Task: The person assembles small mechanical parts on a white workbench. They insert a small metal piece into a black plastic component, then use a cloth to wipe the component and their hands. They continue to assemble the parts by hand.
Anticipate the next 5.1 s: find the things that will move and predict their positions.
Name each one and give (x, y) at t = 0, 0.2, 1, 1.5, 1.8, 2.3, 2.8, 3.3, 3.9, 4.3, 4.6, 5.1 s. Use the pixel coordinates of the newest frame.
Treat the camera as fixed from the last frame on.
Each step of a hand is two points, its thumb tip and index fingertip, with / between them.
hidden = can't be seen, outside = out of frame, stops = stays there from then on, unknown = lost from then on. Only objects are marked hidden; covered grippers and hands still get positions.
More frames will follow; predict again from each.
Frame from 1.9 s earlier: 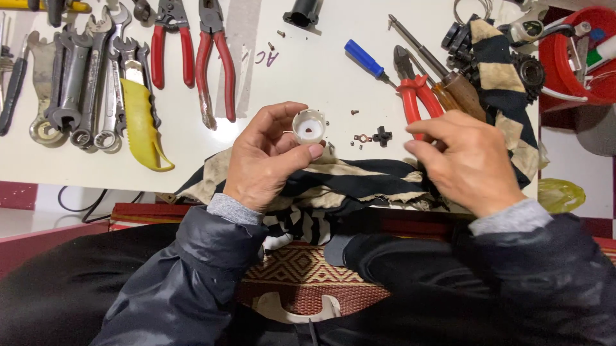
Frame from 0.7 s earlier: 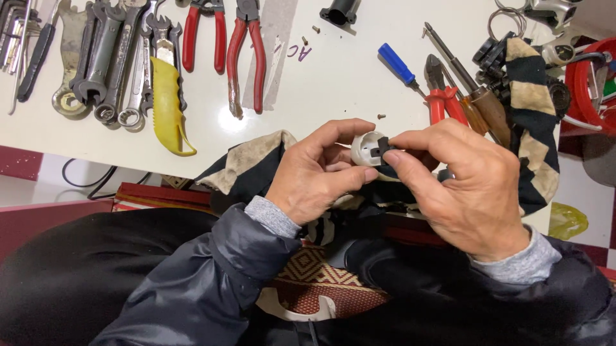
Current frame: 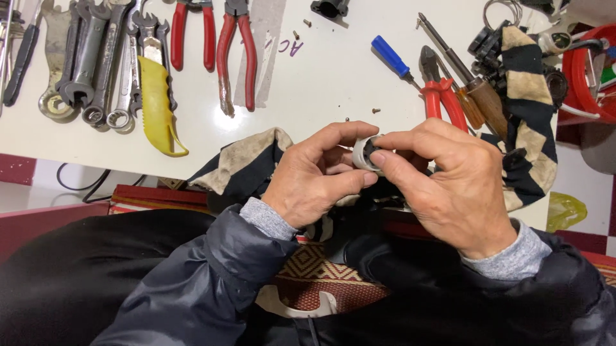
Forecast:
white round plastic housing: (366, 154) (369, 156) (374, 157) (373, 156) (377, 155) (371, 155) (372, 150) (319, 111) (326, 123) (326, 128) stops
black cross-shaped plastic piece: (372, 151) (376, 152) (384, 154) (383, 154) (379, 154) (380, 153) (396, 136) (405, 141) (405, 143) (407, 142) (407, 143) (414, 134)
left hand: (373, 179)/(375, 137) (374, 181)/(378, 138) (381, 181)/(384, 140) (380, 182)/(382, 139) (378, 179)/(377, 137) (379, 178)/(379, 137) (377, 175)/(372, 134) (330, 129)/(311, 97) (335, 138)/(318, 105) (332, 142)/(320, 112) (330, 143)/(320, 112) (331, 146)/(314, 111)
right hand: (379, 152)/(377, 144) (380, 154)/(381, 148) (389, 154)/(389, 145) (389, 155)/(386, 148) (403, 150)/(396, 144) (388, 153)/(387, 147) (411, 140)/(409, 130) (411, 140)/(414, 138) (413, 141)/(411, 136) (416, 149)/(415, 138) (414, 146)/(410, 136) (416, 135)/(421, 132)

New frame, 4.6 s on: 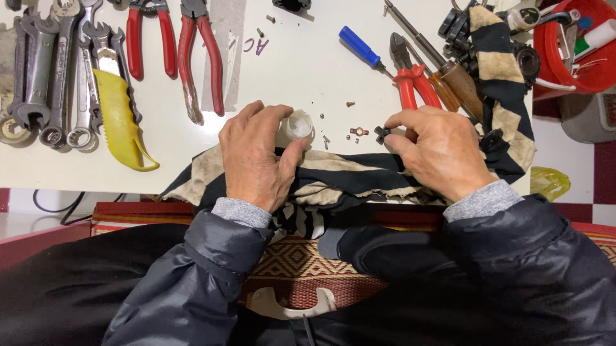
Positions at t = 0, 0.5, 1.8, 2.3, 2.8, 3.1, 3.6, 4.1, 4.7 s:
black cross-shaped plastic piece: (382, 135) (387, 125) (346, 168) stops
copper ring contact plate: (359, 132) (359, 132) (359, 132) (356, 131) (359, 131) (358, 130) (359, 131) (367, 130) (348, 168)
left hand: (305, 142)/(290, 111) (306, 144)/(284, 111) (336, 162)/(342, 161) (337, 164)/(343, 165) (336, 163)/(342, 165) (338, 163)/(344, 164) (338, 163)/(343, 164) (337, 162)/(344, 162) (335, 159)/(349, 158)
right hand: (391, 137)/(386, 127) (390, 125)/(395, 122) (376, 134)/(371, 127) (367, 135)/(365, 130) (364, 139)/(367, 127) (367, 134)/(359, 128) (364, 136)/(365, 130) (371, 136)/(370, 132) (357, 167)/(345, 161)

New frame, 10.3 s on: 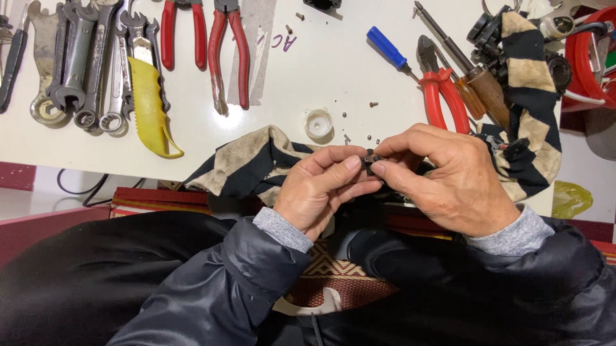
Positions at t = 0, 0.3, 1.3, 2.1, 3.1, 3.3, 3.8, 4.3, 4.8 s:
black cross-shaped plastic piece: (370, 161) (368, 163) (353, 165) (348, 161) (355, 165) (358, 168) (352, 166) (325, 146) (327, 147)
copper ring contact plate: (372, 159) (393, 130) hidden hidden hidden hidden hidden (389, 123) (389, 123)
tiny metal spring: (377, 141) (377, 141) (377, 141) hidden (362, 153) (358, 152) hidden hidden hidden
left hand: (356, 163)/(362, 155) (353, 163)/(361, 156) (337, 163)/(346, 155) (335, 161)/(341, 146) (341, 163)/(350, 146) (343, 166)/(352, 150) (336, 163)/(346, 149) (308, 145)/(320, 134) (311, 146)/(319, 134)
right hand: (377, 165)/(378, 156) (398, 136)/(399, 131) (388, 136)/(382, 130) (375, 138)/(381, 136) (365, 150)/(363, 140) (361, 155)/(360, 146) (378, 145)/(376, 138) (385, 145)/(391, 143) (389, 143)/(389, 141)

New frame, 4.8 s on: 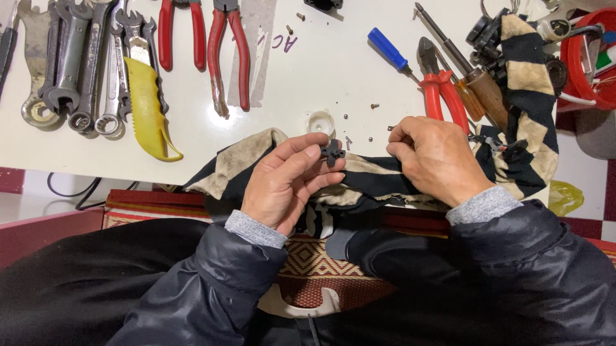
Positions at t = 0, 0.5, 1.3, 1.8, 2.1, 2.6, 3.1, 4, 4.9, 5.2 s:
black cross-shaped plastic piece: (332, 152) (351, 169) (364, 179) (367, 179) (368, 180) (367, 179) (363, 169) (344, 158) (313, 141) (304, 140)
left hand: (316, 151)/(324, 138) (335, 164)/(349, 154) (348, 172)/(360, 165) (351, 173)/(362, 166) (352, 173)/(364, 168) (351, 174)/(362, 167) (347, 166)/(357, 152) (334, 153)/(346, 139) (301, 135)/(308, 126) (292, 133)/(298, 124)
right hand: (392, 146)/(392, 144) (372, 151)/(370, 147) (373, 162)/(372, 161) (373, 159)/(373, 160) (372, 160)/(373, 161) (372, 162)/(375, 165) (374, 158)/(363, 155) (390, 139)/(387, 130) (354, 144)/(351, 138) (375, 126)/(374, 117)

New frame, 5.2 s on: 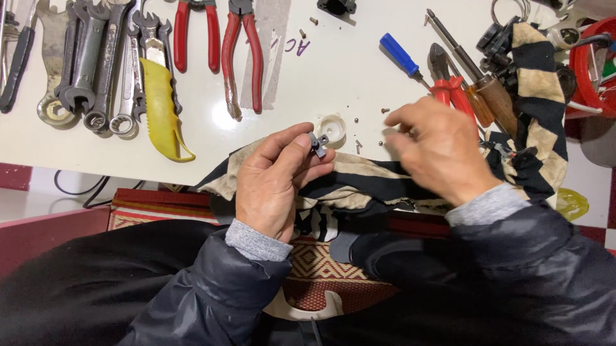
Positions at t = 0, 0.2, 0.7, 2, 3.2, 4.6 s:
black cross-shaped plastic piece: (318, 145) (319, 152) (300, 154) (283, 153) (285, 142) (287, 147)
black and beige striped cloth: (337, 185) (337, 185) (329, 177) (326, 180) (351, 175) (348, 201)
left hand: (306, 138)/(312, 129) (308, 143)/(314, 135) (289, 148)/(292, 139) (272, 148)/(273, 138) (276, 138)/(278, 127) (278, 139)/(280, 129)
right hand: (387, 131)/(385, 123) (407, 134)/(411, 129) (396, 185)/(399, 181) (385, 209)/(381, 210) (426, 163)/(421, 166) (418, 214)/(432, 189)

